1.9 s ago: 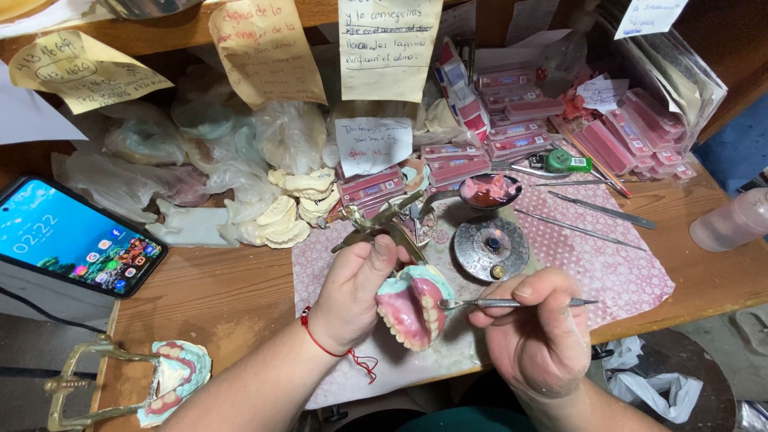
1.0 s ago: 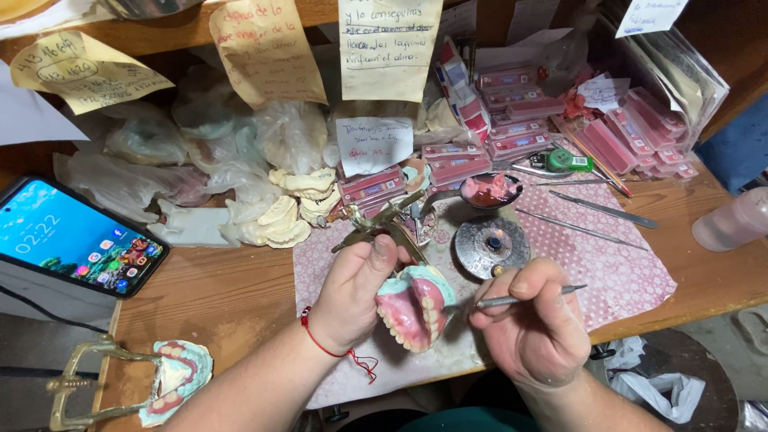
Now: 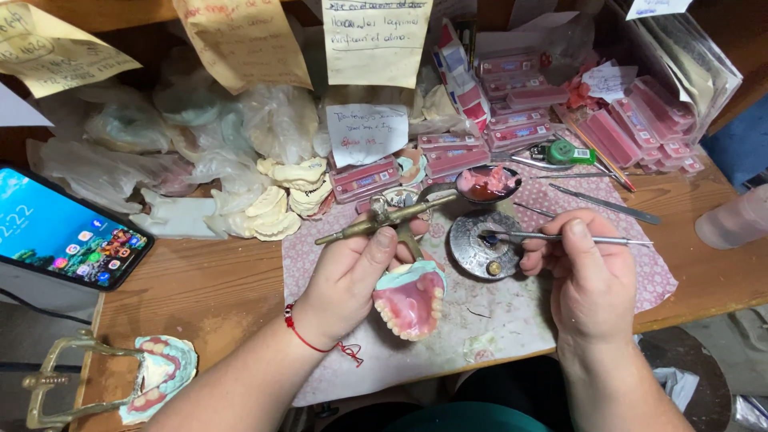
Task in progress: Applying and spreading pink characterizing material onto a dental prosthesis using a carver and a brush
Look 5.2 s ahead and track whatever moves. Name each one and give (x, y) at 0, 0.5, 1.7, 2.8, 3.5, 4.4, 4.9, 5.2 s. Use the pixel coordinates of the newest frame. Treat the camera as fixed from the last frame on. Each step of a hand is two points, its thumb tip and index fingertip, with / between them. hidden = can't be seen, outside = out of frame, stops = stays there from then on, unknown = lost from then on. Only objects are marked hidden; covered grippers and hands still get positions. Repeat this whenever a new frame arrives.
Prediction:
metal wax carver: (564, 238) (571, 238) (584, 220) (534, 288) (536, 297) (526, 316) (522, 326) (524, 333)
left hand: (391, 233)/(414, 268) (395, 233)/(416, 272) (402, 237)/(417, 279) (403, 237)/(418, 287) (402, 235)/(417, 283) (405, 236)/(412, 291) stops
right hand: (570, 221)/(552, 230) (582, 222)/(558, 231) (594, 207)/(571, 211) (553, 299)/(524, 285) (553, 310)/(524, 294) (519, 331)/(495, 308) (506, 343)/(486, 317) (509, 351)/(486, 324)

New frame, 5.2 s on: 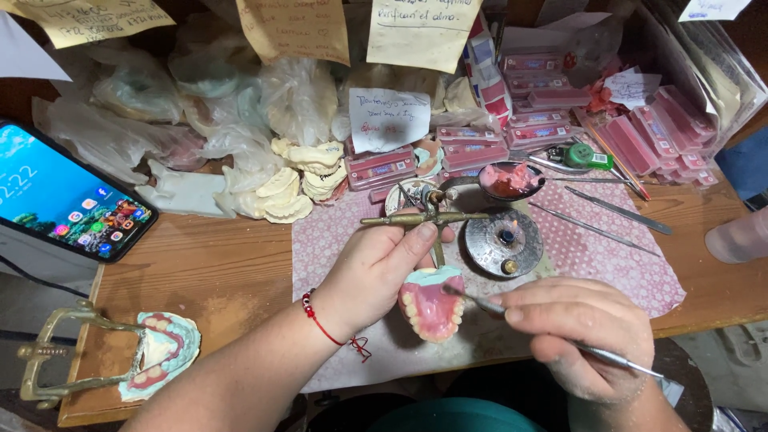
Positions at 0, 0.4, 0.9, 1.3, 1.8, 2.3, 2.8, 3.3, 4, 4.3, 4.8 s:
upper denture model on brass articulator: (432, 288) (432, 287) (429, 277) (431, 274) (422, 273) (426, 277) (427, 284) stops
metal wax carver: (553, 332) (558, 348) (593, 242) (593, 244) (591, 245) (617, 217) (605, 216) (532, 304) (540, 299) (533, 310) (521, 301)
left hand: (430, 227)/(431, 277) (430, 227)/(429, 274) (419, 220)/(428, 268) (424, 221)/(435, 239) (416, 219)/(417, 245) (423, 221)/(403, 259) (424, 228)/(406, 267) (421, 225)/(401, 264) (419, 224)/(412, 266) (419, 224)/(405, 265) (422, 225)/(419, 266)
right hand: (538, 350)/(511, 322) (547, 367)/(512, 337) (603, 224)/(570, 233) (607, 226)/(578, 235) (607, 229)/(579, 237) (624, 201)/(599, 205) (619, 204)/(591, 202) (541, 311)/(514, 301) (549, 308)/(521, 295) (541, 324)/(512, 308) (528, 316)/(506, 298)

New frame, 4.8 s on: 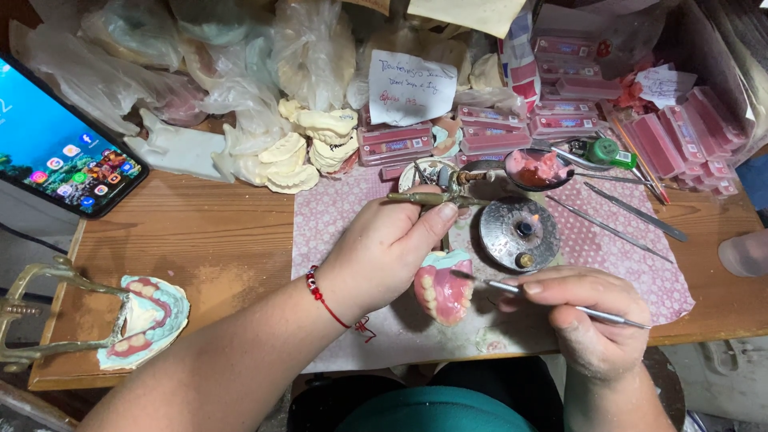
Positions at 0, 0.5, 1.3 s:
left hand: (450, 207)/(439, 252) (450, 211)/(458, 231) (453, 209)/(428, 254)

